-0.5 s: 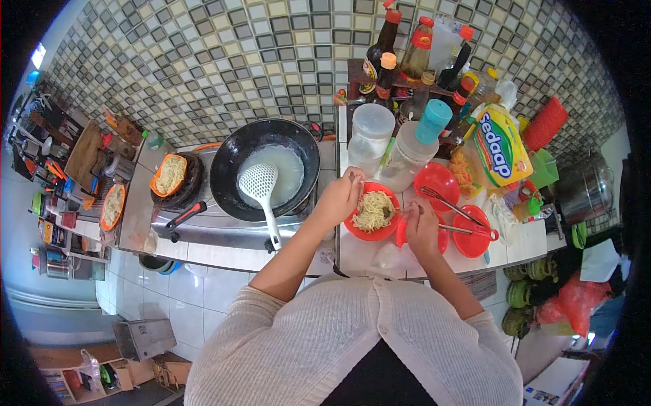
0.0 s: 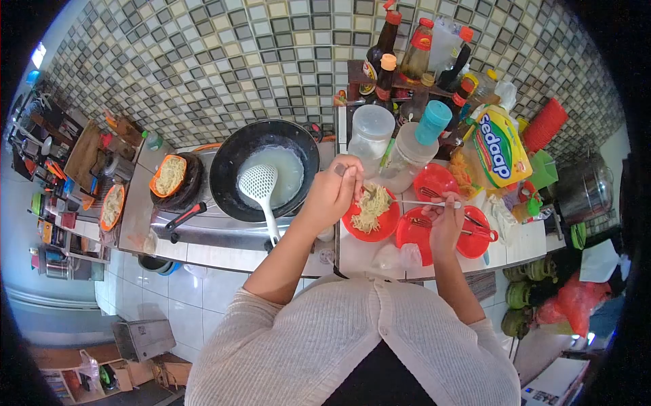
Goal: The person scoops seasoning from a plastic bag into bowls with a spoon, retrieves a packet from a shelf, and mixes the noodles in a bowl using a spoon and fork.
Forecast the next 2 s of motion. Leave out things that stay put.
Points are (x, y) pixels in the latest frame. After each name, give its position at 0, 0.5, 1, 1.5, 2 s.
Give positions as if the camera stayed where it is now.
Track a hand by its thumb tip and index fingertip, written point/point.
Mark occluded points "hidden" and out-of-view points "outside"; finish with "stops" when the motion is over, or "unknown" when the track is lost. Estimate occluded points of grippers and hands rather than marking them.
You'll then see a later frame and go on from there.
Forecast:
metal spoon: (419, 203) (398, 215) (408, 209) (415, 207) (404, 211)
metal fork: (357, 184) (357, 192) (365, 193) (346, 193) (357, 200)
right hand: (454, 198)/(445, 193) (415, 219)/(412, 214) (432, 198)/(426, 196) (434, 195)/(429, 192) (422, 201)/(416, 199)

